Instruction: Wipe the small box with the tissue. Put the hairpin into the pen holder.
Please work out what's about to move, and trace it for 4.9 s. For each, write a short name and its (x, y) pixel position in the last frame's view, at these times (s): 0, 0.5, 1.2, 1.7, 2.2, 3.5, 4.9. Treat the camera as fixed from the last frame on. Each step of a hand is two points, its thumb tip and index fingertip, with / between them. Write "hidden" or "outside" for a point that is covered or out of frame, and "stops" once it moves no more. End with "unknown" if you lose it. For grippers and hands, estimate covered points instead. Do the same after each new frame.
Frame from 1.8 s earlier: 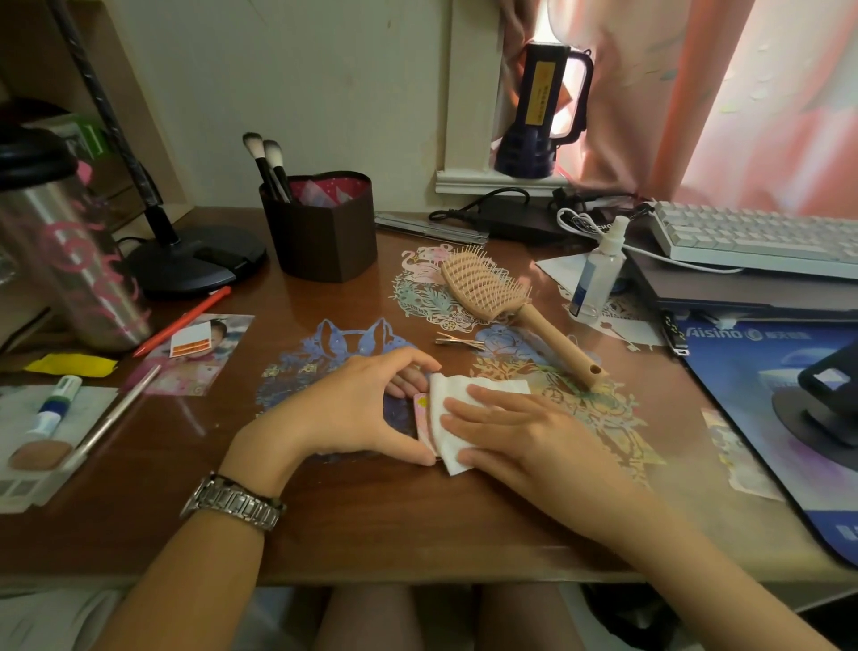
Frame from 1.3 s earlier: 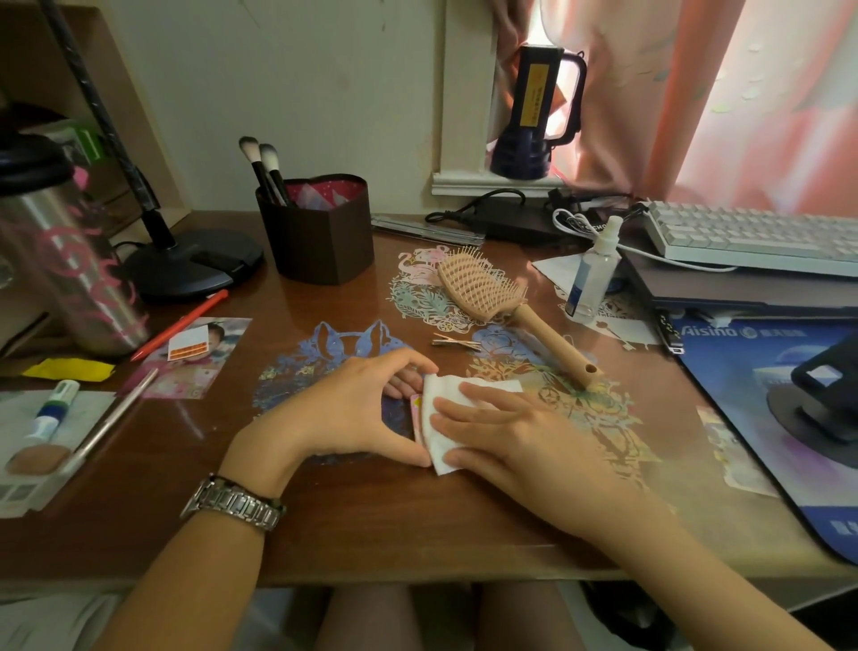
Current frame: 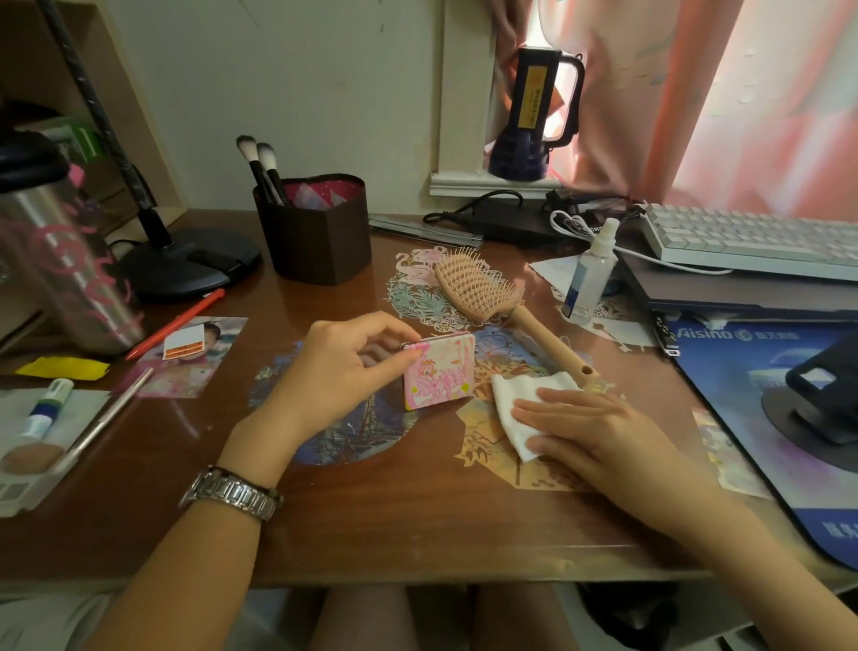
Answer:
small pink square box: (440, 370) (442, 413) (442, 414) stops
folded white tissue: (534, 408) (533, 409) (509, 402) (449, 398) (498, 400) (518, 405) (648, 385)
left hand: (417, 356)/(420, 340) (427, 403)/(426, 376) (422, 442)/(433, 366) (416, 441)/(432, 376) (420, 441)/(432, 373) (420, 443)/(434, 375) (572, 402)/(570, 375)
right hand: (534, 439)/(507, 410) (534, 439)/(507, 410) (500, 425)/(480, 399) (430, 423)/(414, 402) (486, 426)/(464, 398) (523, 430)/(506, 416) (655, 419)/(622, 367)

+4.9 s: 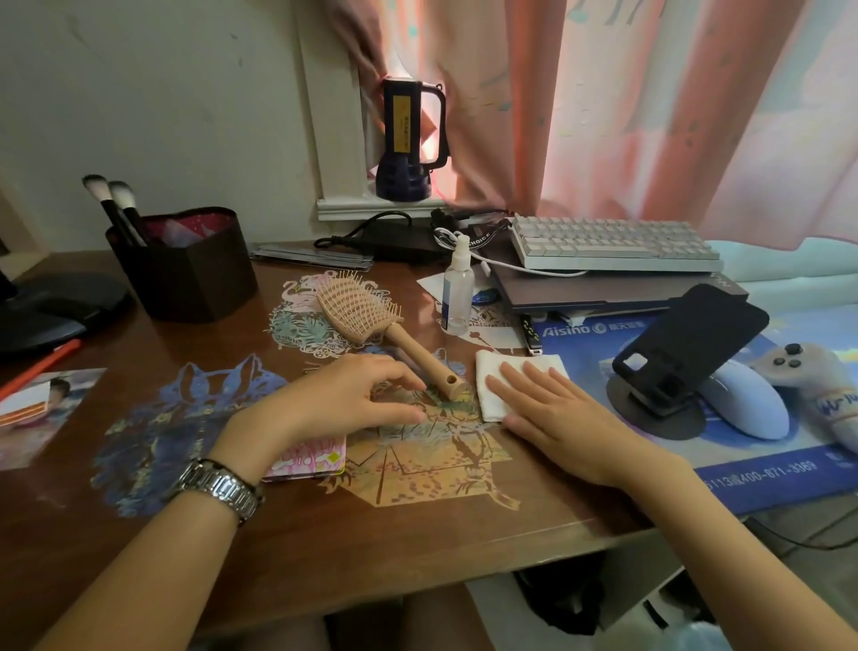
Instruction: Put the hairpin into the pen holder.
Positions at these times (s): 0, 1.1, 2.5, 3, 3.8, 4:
folded white tissue: (520, 384) (545, 384) stops
beige hairbrush: (382, 326) (380, 318) (354, 285) stops
left hand: (427, 413)/(432, 386) (285, 359)/(297, 337) (308, 296)/(301, 262) (310, 297)/(299, 262) (300, 321)/(303, 301) (307, 357)/(305, 331)
right hand: (507, 418)/(485, 372) (385, 331)/(404, 308) (363, 266)/(363, 264) (362, 273)/(363, 271) (333, 307)/(332, 289) (332, 354)/(329, 340)

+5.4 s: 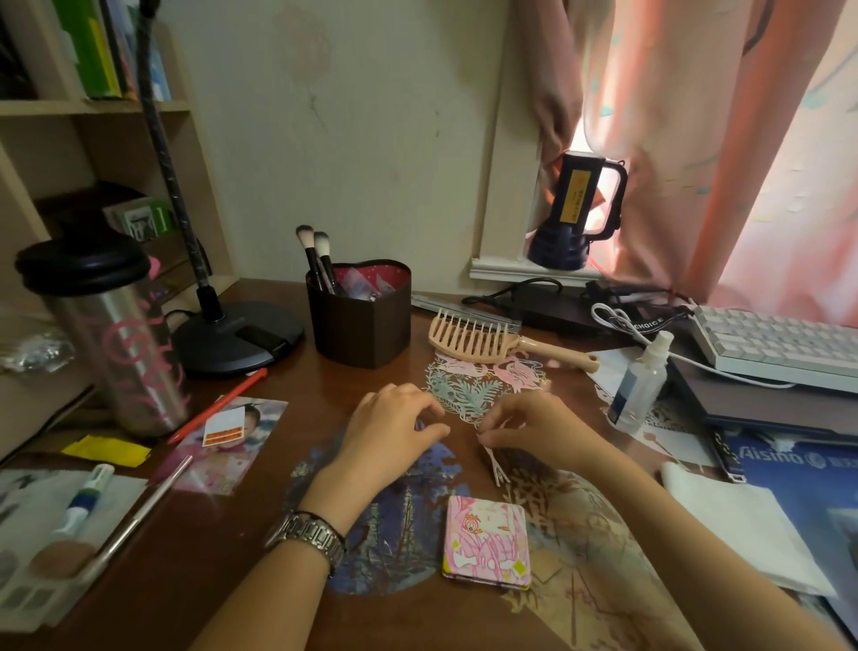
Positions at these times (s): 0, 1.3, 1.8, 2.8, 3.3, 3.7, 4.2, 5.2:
small pink square box: (487, 541) (487, 541) (487, 541) (487, 541) (487, 541) (487, 541) (479, 520) (480, 532)
thin metal hairpin: (495, 462) (384, 287) (358, 291) (356, 311) stops
left hand: (453, 417)/(446, 404) (345, 311)/(341, 278) (336, 309)/(340, 277) (337, 309)/(339, 279) (338, 318)/(338, 284) (439, 471)/(441, 424) (465, 586)/(472, 468) (448, 480)/(452, 425)
right hand: (481, 438)/(483, 434) (390, 264)/(394, 263) (363, 269)/(367, 269) (354, 295)/(359, 286) (449, 309)/(454, 295) (492, 452)/(492, 419) (501, 585)/(495, 503) (508, 571)/(485, 492)

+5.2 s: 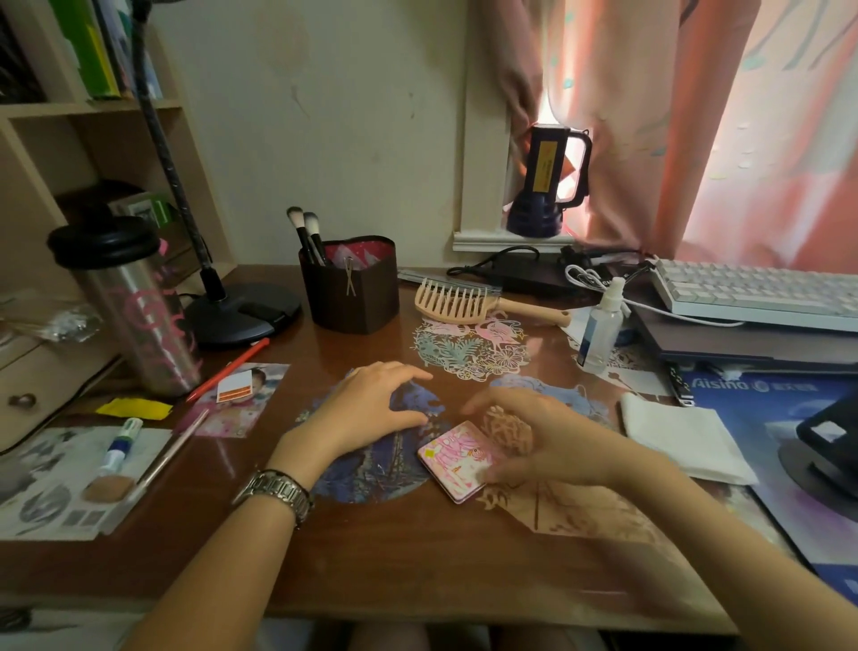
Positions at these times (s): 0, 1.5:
small pink square box: (463, 460) (333, 346)
left hand: (431, 414)/(434, 370) (357, 399)/(359, 368)
right hand: (479, 473)/(459, 414) (312, 358)/(329, 326)

